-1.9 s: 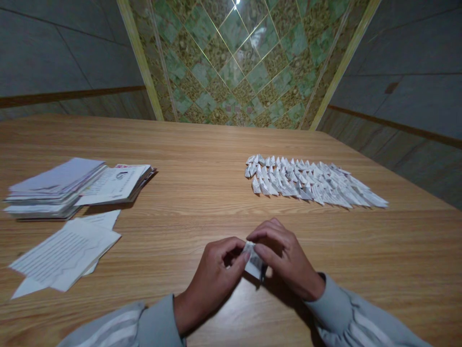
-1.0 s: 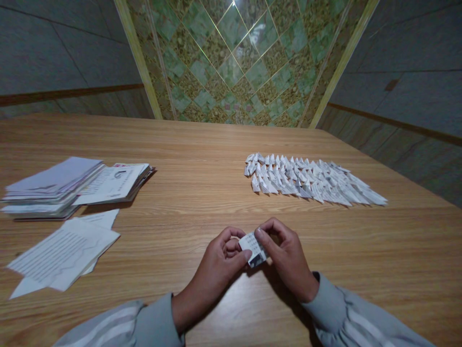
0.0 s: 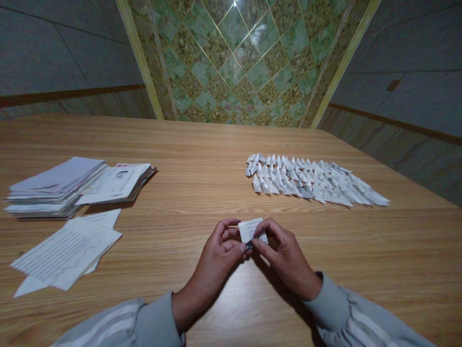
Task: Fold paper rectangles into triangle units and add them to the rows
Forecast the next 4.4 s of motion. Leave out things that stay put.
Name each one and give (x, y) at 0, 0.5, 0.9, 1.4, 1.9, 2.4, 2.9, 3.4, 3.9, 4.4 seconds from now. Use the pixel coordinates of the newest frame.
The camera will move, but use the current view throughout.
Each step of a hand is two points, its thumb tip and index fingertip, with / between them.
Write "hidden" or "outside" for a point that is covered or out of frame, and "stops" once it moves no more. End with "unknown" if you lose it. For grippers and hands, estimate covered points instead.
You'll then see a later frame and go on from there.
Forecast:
small folded printed paper: (252, 232) (251, 232) (249, 232) (246, 236) (252, 256) (256, 261) (248, 251) (253, 249) stops
left hand: (252, 242)/(239, 225) (252, 242)/(244, 237) (248, 240)/(243, 234) (245, 237)/(239, 239) (252, 251)/(252, 258) (254, 252)/(253, 251) (246, 242)/(242, 238) (248, 246)/(250, 251) (248, 245)/(246, 248) (256, 256)/(255, 252)
right hand: (254, 241)/(257, 240) (253, 241)/(260, 225) (253, 238)/(257, 219) (251, 240)/(254, 249) (249, 244)/(254, 254) (254, 237)/(258, 246) (249, 246)/(250, 244) (258, 234)/(259, 242) stops

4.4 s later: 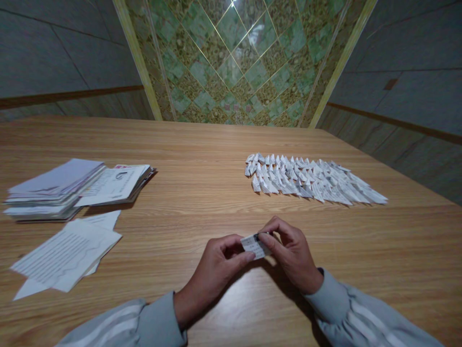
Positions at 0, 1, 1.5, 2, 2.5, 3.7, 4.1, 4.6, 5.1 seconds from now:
small folded printed paper: (254, 247) (247, 243) (243, 255) (244, 254) (244, 254) stops
left hand: (256, 255)/(255, 251) (241, 239)/(246, 245) (238, 264)/(239, 260) (239, 257)/(236, 260) (241, 264)/(237, 259) (236, 251)/(233, 256) (237, 249)/(233, 253) (237, 244)/(234, 247) (236, 244)/(233, 247)
right hand: (260, 233)/(262, 241) (254, 243)/(251, 245) (245, 265)/(249, 260) (249, 261)/(251, 261) (251, 260)/(250, 259) (252, 254)/(254, 256) (253, 251)/(258, 254) (257, 248)/(262, 251) (258, 247)/(263, 250)

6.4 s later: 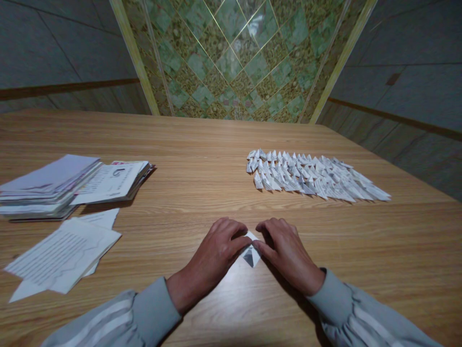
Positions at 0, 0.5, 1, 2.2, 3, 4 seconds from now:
left hand: (249, 245)/(252, 245) (246, 246)/(250, 229) (247, 243)/(245, 255) (253, 252)/(245, 261) (247, 238)/(245, 247) (243, 251)/(240, 254)
right hand: (255, 242)/(257, 235) (255, 242)/(257, 243) (252, 238)/(259, 251) (252, 241)/(260, 257) (255, 239)/(254, 235) (250, 247)/(254, 250)

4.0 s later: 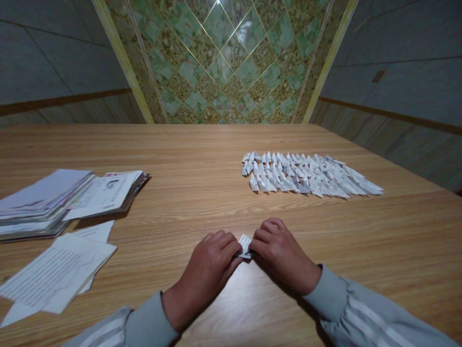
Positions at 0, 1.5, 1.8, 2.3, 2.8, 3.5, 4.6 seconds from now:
left hand: (241, 255)/(239, 258) (242, 250)/(245, 247) (241, 249)/(243, 249) (245, 248)/(244, 254) (240, 245)/(240, 251) (245, 254)/(241, 260) (235, 234)/(235, 238)
right hand: (248, 250)/(252, 253) (250, 247)/(245, 244) (246, 251)/(245, 245) (244, 249)/(245, 251) (248, 246)/(248, 250) (247, 255)/(253, 261) (254, 240)/(251, 252)

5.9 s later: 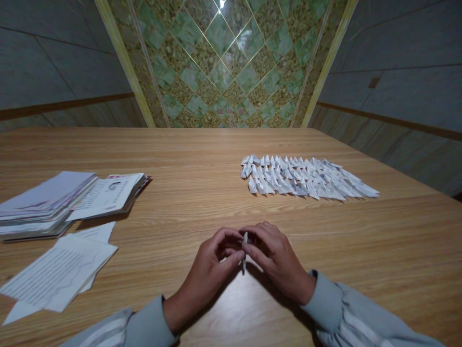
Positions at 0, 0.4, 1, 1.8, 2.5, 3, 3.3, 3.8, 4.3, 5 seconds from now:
small folded printed paper: (245, 251) (241, 250) (237, 245) (242, 252) (247, 250) (245, 248) (241, 243) (242, 251) (241, 248) (238, 247)
left hand: (246, 253)/(245, 244) (241, 248)/(240, 240) (241, 245)/(234, 227) (246, 252)/(243, 264) (251, 255)/(246, 265) (252, 252)/(245, 262) (243, 244)/(240, 250) (240, 245)/(238, 253) (243, 244)/(239, 248) (237, 240)/(236, 246)
right hand: (243, 245)/(240, 237) (248, 246)/(237, 237) (249, 248)/(235, 233) (244, 242)/(246, 247) (248, 237)/(254, 247) (240, 243)/(247, 249) (243, 238)/(250, 243) (243, 244)/(250, 251) (244, 240)/(249, 252) (245, 244)/(247, 248)

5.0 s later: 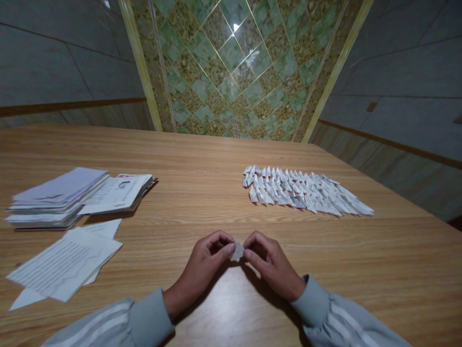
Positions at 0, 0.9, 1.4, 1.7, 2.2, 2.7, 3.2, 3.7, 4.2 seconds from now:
small folded printed paper: (238, 252) (241, 261) (238, 263) (238, 262) (241, 247) (240, 244) (240, 243) (238, 248) (240, 251)
left hand: (237, 245)/(235, 251) (243, 258)/(242, 264) (239, 252)/(237, 264) (238, 250)/(237, 261) (227, 236)/(226, 242) (224, 235)/(219, 239) (223, 233)/(222, 240) (237, 250)/(229, 238) (239, 254)/(235, 238)
right hand: (244, 249)/(245, 254) (241, 252)/(243, 259) (241, 253)/(243, 259) (242, 251)/(243, 257) (251, 239)/(252, 245) (257, 242)/(255, 241) (248, 247)/(252, 256) (244, 252)/(247, 250) (241, 254)/(246, 262)

